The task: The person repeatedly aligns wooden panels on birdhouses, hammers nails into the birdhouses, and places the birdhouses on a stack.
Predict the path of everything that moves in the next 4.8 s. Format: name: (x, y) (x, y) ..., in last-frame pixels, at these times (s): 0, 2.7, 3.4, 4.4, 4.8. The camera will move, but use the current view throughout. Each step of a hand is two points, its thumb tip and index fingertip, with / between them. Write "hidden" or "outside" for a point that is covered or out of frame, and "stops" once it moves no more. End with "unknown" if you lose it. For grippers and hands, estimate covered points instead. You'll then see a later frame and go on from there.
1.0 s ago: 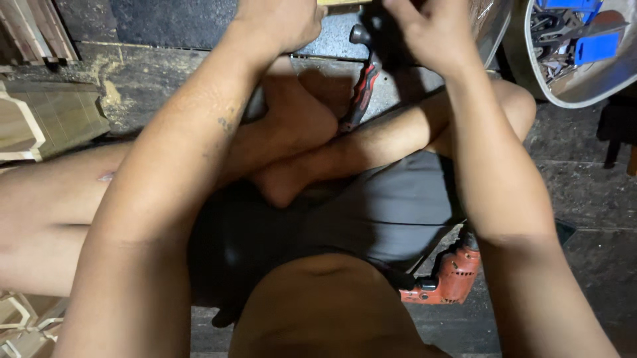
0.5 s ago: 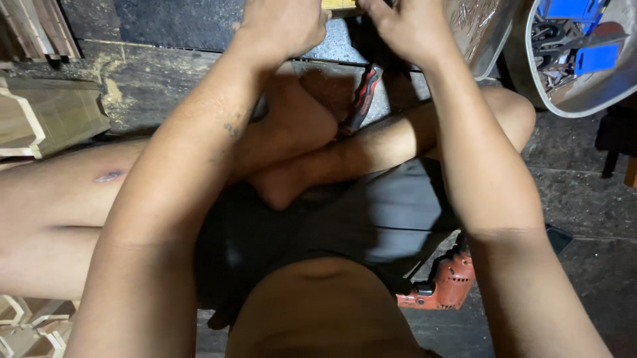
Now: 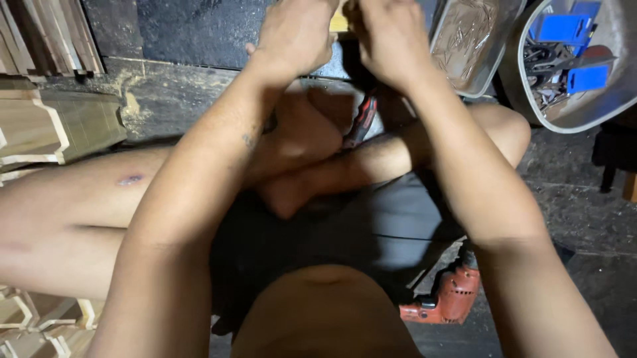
wooden birdhouse with keyhole opening: (340, 16) hidden outside outside outside
claw hammer with red and black handle: (366, 107) (405, 67) (389, 43) (386, 100) (383, 100)
right hand: (368, 26)/(361, 6) (397, 66)/(417, 39) (386, 85)/(389, 56) (379, 106)/(383, 93) (378, 107)/(383, 92)

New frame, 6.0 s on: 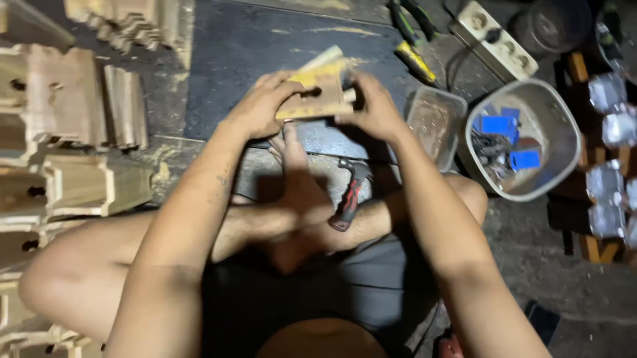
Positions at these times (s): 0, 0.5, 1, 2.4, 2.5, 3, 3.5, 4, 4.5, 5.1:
left hand: (282, 120)/(304, 88) (282, 120)/(281, 97) (286, 120)/(285, 110) (295, 124)/(284, 114) (294, 124)/(283, 114) (290, 124)/(288, 102) (297, 122)/(292, 100) (299, 120)/(294, 104) (299, 124)/(299, 103) (299, 122)/(295, 97)
right hand: (335, 117)/(348, 75) (340, 115)/(350, 113) (344, 117)/(358, 112) (420, 145)/(429, 147) (427, 146)/(427, 142) (314, 107)/(316, 105) (308, 107)/(309, 110) (373, 101)/(377, 98) (370, 101)/(376, 100) (329, 106)/(331, 106)

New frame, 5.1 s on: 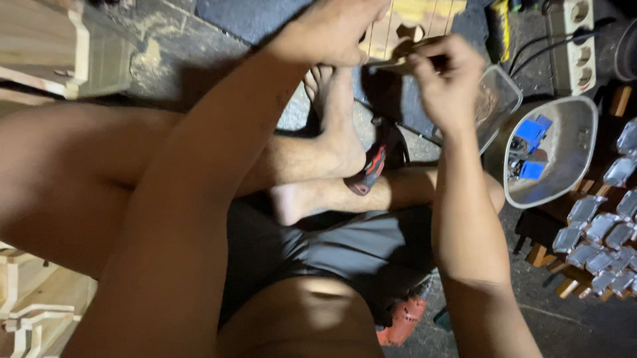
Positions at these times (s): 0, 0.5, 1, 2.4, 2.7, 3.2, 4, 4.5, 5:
wooden birdhouse with keyhole opening: (410, 28) (407, 24) (413, 21) (413, 33) (411, 31) (416, 35) (407, 33) (403, 39) (417, 35)
claw hammer with red and black handle: (376, 159) (376, 159) (376, 159) (403, 77) (400, 79) (406, 81) (421, 84) (413, 131) (409, 157)
left hand: (361, 59)/(372, 23) (361, 55)/(377, 19) (377, 64)/(378, 18) (363, 48)/(372, 20) (358, 51)/(369, 25) (355, 43)/(371, 19) (360, 56)/(368, 29) (362, 63)/(375, 16) (415, 77)/(455, 13)
right hand: (415, 55)/(422, 57) (387, 52)/(390, 55) (389, 55)/(384, 51) (395, 105)/(415, 66) (395, 111)/(408, 73) (403, 109)/(415, 76) (394, 114)/(403, 82) (396, 140)/(420, 106) (395, 154)/(397, 147)

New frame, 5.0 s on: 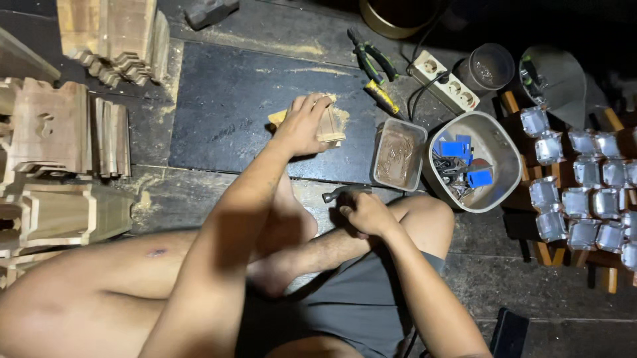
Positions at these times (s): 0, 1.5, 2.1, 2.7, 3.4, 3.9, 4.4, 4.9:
claw hammer with red and black handle: (352, 204) (353, 206) (353, 206) (353, 206) (355, 203) (341, 151) (354, 148) (355, 156)
left hand: (327, 148)/(331, 103) (330, 152)/(325, 124) (331, 152)/(327, 122) (322, 141)/(325, 122) (331, 151)/(326, 113) (319, 144)/(325, 111) (323, 142)/(325, 111) (328, 144)/(323, 119)
right hand: (343, 207)/(347, 201) (371, 149)/(367, 137) (336, 142)/(332, 129) (336, 146)/(335, 138) (355, 215)/(365, 211) (365, 188)/(351, 148) (362, 182)/(364, 153) (360, 187)/(364, 156)

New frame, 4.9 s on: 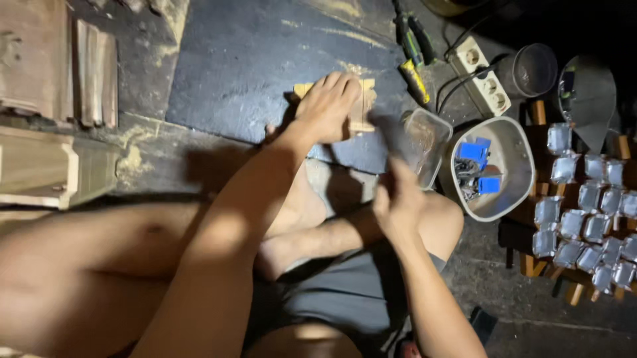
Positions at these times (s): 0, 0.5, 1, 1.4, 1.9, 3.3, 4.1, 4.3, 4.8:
wooden birdhouse with keyhole opening: (340, 105) (342, 102) (337, 90) (303, 26) (315, 57) (325, 100) (333, 102) stops
claw hammer with red and black handle: (396, 154) (383, 154) (414, 150) (376, 141) (376, 141) (376, 141) (364, 143) (364, 138) (388, 135)
left hand: (349, 124)/(351, 96) (349, 120)/(356, 91) (338, 124)/(356, 88) (323, 63)/(310, 20) (304, 103)/(297, 40) (293, 131)/(304, 71) stops
right hand: (382, 182)/(397, 150) (381, 179)/(389, 150) (392, 165)/(416, 141) (379, 151)/(384, 145) (404, 167)/(404, 166) (314, 121)/(310, 102) (345, 152)/(364, 154) (347, 163)/(360, 157) (369, 168)/(386, 139)

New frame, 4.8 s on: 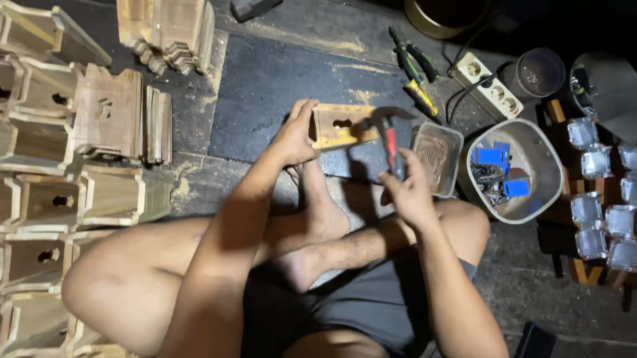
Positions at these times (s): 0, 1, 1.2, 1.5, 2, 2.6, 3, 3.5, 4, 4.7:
claw hammer with red and black handle: (391, 144) (356, 161) (368, 161) (373, 162) (382, 179) (371, 182) (345, 145) (345, 125) (365, 134) (382, 202)
left hand: (317, 157)/(318, 105) (321, 157)/(319, 106) (319, 158)/(319, 104) (320, 160)/(320, 104) (314, 160)/(314, 108) (332, 163)/(335, 114) (326, 159)/(314, 105) (325, 158)/(316, 107) (329, 157)/(316, 108) (324, 160)/(321, 98)
right hand: (382, 178)/(394, 151) (353, 191)/(361, 167) (361, 190)/(374, 172) (363, 186)/(378, 171) (375, 207)/(389, 182) (368, 175)/(372, 176) (340, 142)/(346, 138) (345, 113)/(356, 112) (373, 99)/(380, 106) (399, 202)/(413, 194)

